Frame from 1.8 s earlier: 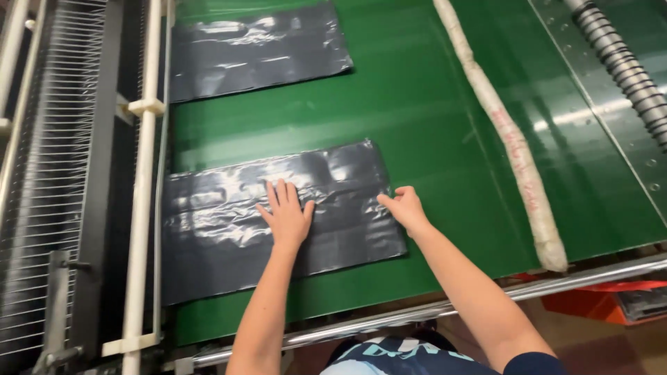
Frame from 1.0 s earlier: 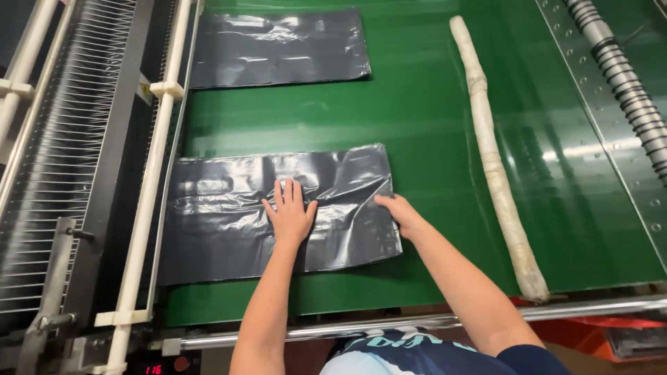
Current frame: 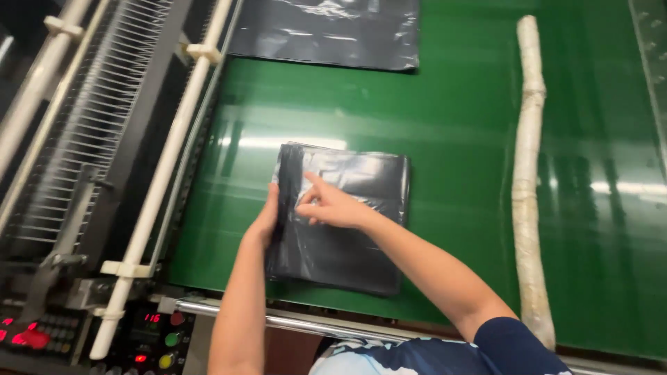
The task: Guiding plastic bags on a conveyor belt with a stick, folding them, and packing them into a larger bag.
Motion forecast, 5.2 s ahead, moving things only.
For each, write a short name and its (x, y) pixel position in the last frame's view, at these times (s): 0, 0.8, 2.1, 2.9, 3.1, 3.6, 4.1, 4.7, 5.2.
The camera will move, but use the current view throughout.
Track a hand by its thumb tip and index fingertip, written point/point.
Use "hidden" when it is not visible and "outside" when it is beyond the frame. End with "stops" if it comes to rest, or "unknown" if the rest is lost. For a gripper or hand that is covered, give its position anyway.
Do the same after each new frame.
stack of black plastic bags: (339, 221) (343, 219) (395, 206) (394, 213) (406, 237) (403, 243) (412, 236) (410, 241) (408, 240)
left hand: (284, 174)/(299, 195) (298, 205)/(265, 205) (414, 255)/(409, 218) (384, 208)/(396, 207) (321, 188)/(367, 202) (347, 216)/(340, 215) (375, 282)/(390, 243) (368, 243)/(364, 225) (373, 249)/(363, 210)
right hand: (304, 206)/(311, 170) (395, 175)/(403, 167) (410, 173)/(437, 161) (407, 162)/(410, 151) (436, 203)/(431, 194) (462, 255)/(454, 257) (427, 291)/(419, 249) (439, 244)/(435, 234) (425, 246)/(439, 218)

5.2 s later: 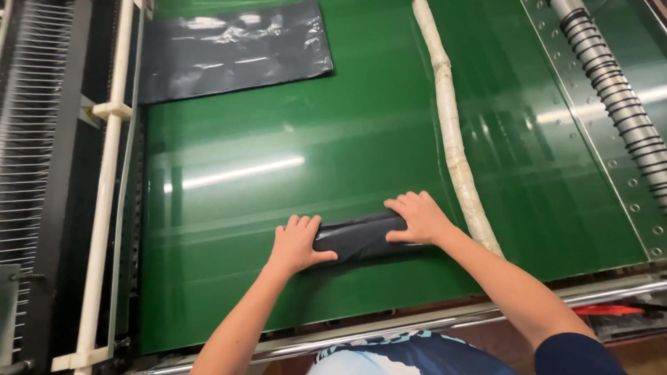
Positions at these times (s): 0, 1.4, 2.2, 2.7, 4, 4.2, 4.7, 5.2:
stack of black plastic bags: (360, 239) (368, 262) (360, 258) (363, 265) stops
stack of black plastic bags: (236, 52) (250, 49) (247, 40) (316, 94) (295, 128) (292, 128) (286, 113) (291, 131)
left hand: (335, 255)/(318, 220) (325, 70)/(310, 64) (305, 63)/(309, 57) (336, 170)/(356, 152) (236, 123)/(226, 129) (235, 122)/(224, 128) (312, 148)/(301, 126) (299, 157)/(294, 136)
right hand: (385, 236)/(392, 206) (382, 223)/(396, 217) (381, 224)/(391, 214) (417, 172)/(437, 146) (323, 103)/(338, 91) (316, 104)/(336, 87) (298, 84)/(310, 83) (321, 102)/(312, 91)

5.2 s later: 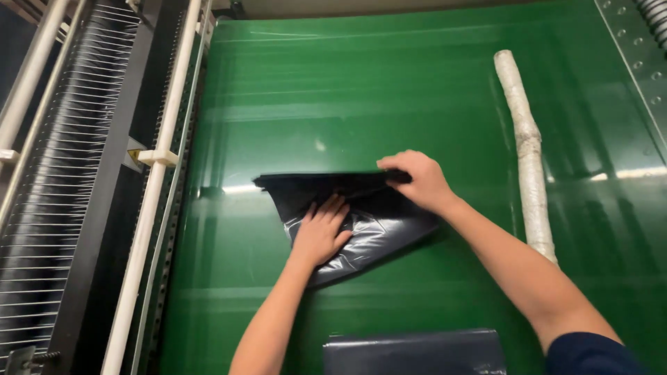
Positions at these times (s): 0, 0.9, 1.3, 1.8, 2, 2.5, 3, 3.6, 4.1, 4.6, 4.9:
stack of black plastic bags: (352, 221) (358, 227) (373, 261) (383, 272) (378, 280) outside outside outside outside outside outside
left hand: (351, 233)/(347, 207) (370, 297)/(350, 245) (351, 279)/(340, 263) (357, 309)/(338, 253) (353, 315)/(336, 267) outside/(402, 359) outside unknown
right hand: (386, 181)/(380, 169) (398, 255)/(387, 225) (404, 256)/(407, 248) (400, 245)/(409, 240) (407, 300)/(391, 239) outside outside outside outside outside outside

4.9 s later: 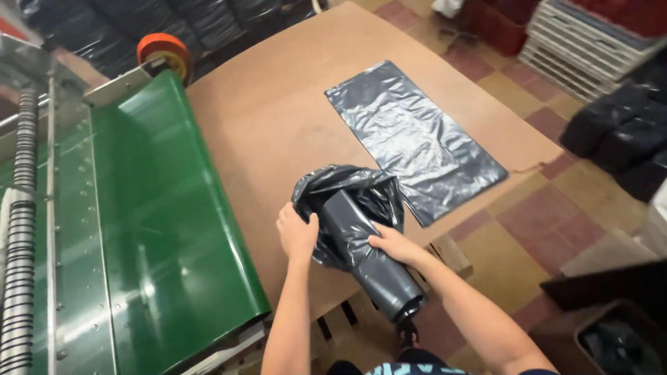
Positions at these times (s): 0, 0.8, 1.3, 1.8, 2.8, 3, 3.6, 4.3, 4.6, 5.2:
stack of black plastic bags: (370, 255) (341, 218) (345, 217) (346, 208) (336, 223) (336, 224) (340, 225) (329, 212) hidden hidden
large open black plastic bag: (344, 208) (340, 212) (336, 211) (339, 211) (343, 210) (345, 212) (349, 210) (343, 210) (342, 208) (343, 311)
left hand: (311, 216)/(292, 208) (296, 192)/(290, 184) (363, 262)/(336, 223) (359, 265)/(337, 230) (359, 267)/(362, 271) (360, 262)/(361, 268) (316, 189)/(294, 169) (290, 174)/(290, 173) (321, 177)/(295, 163) outside
right hand: (361, 241)/(360, 225) (332, 207)/(329, 200) (337, 220)/(344, 215) (346, 195)/(353, 211) (335, 231)/(344, 219) (334, 236)/(341, 225) (318, 209)/(331, 200) (307, 188)/(319, 176) (307, 197)/(313, 186) outside

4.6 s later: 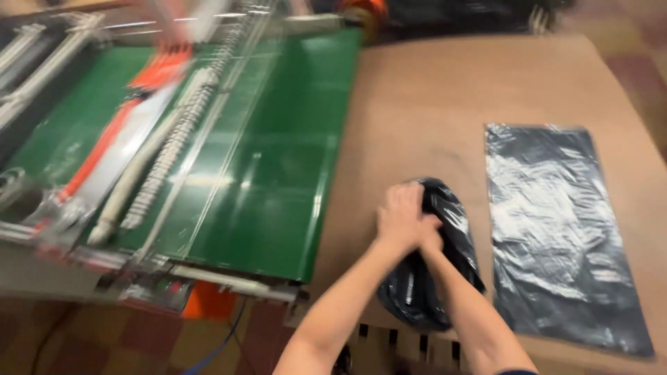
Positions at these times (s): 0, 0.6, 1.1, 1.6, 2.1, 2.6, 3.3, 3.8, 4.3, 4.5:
stack of black plastic bags: hidden (37, 217) (37, 217) (37, 217) (37, 217) (30, 206) (53, 198) (55, 195) (52, 198) (16, 198)
large open black plastic bag: (429, 255) (426, 236) stops
left hand: (431, 215)/(416, 187) outside outside outside outside outside (18, 214)/(29, 204) (16, 197)/(38, 183) (29, 202)/(38, 187) outside/(5, 185)
right hand: (404, 219)/(416, 211) outside outside outside outside (31, 229)/(31, 218) (46, 201)/(49, 199) (52, 200)/(74, 181) (47, 204)/(61, 192) (13, 213)/(14, 200)

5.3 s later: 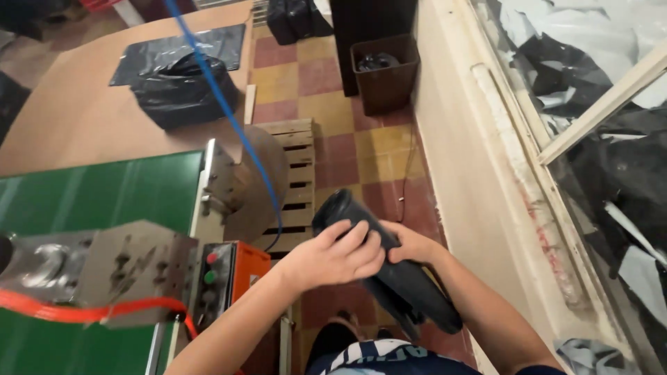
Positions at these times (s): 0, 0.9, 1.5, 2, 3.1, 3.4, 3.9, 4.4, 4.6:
stack of black plastic bags: (388, 269) (297, 65) (239, 39) (199, 64) (194, 83) (199, 97) (190, 80) stops
large open black plastic bag: (184, 92) (184, 92) (184, 92) (179, 93) (185, 103) (187, 101) (181, 89) (193, 110) (196, 110)
left hand: (369, 252)/(374, 246) (281, 43)/(273, 49) (211, 27)/(209, 43) (161, 51)/(171, 62) (154, 73)/(167, 97) (161, 91)/(172, 110) (197, 65)/(188, 89) (175, 66)/(174, 89) (182, 69)/(178, 90)
right hand: (388, 259)/(363, 228) (283, 56)/(285, 40) (248, 22)/(236, 27) (167, 66)/(164, 65) (153, 72)/(151, 73) (163, 73)/(157, 73) (160, 62)/(151, 57) (231, 84)/(219, 83) (232, 82)/(231, 82)

